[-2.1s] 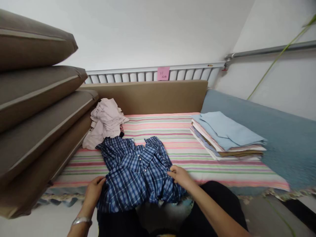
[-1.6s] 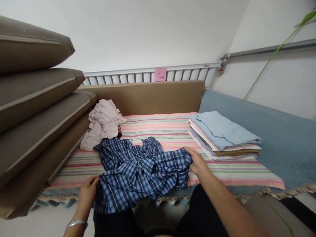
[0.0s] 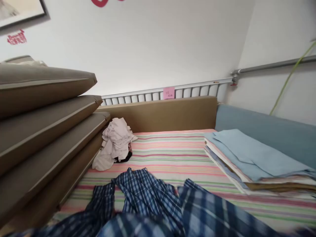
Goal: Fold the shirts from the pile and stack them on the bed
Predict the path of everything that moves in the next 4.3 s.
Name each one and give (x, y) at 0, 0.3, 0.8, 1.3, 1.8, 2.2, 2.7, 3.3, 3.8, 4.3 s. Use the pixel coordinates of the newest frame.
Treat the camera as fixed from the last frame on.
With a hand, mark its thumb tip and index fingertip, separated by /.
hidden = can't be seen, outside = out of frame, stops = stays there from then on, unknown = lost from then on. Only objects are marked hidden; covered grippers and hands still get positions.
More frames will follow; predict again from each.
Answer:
blue plaid shirt: hidden (156, 162) (161, 92) (155, 160) (157, 169) (158, 172) (157, 178) stops

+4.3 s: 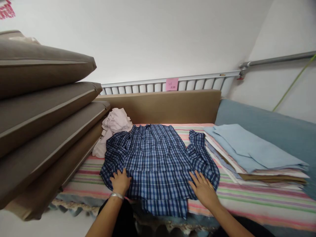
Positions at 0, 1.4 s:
blue plaid shirt: (157, 166) (155, 157)
left hand: (130, 174)/(125, 167) (140, 162)/(143, 156)

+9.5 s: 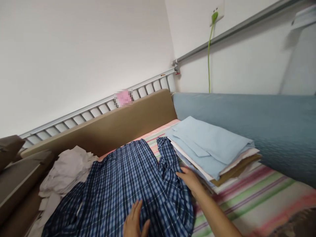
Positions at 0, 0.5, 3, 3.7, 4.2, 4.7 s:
blue plaid shirt: (126, 194) (125, 186) (124, 177) (125, 179) (118, 204) (110, 223)
left hand: (147, 209)/(143, 193) (164, 157)/(163, 157) (128, 144)/(127, 146) (133, 146)/(133, 144) (127, 163)/(126, 159) outside
right hand: (175, 172)/(171, 169) (167, 171)/(165, 167) unknown

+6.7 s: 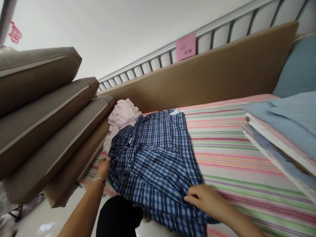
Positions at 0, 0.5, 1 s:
right hand: (186, 196)/(196, 206) (186, 197)/(196, 206) (189, 197)/(182, 188)

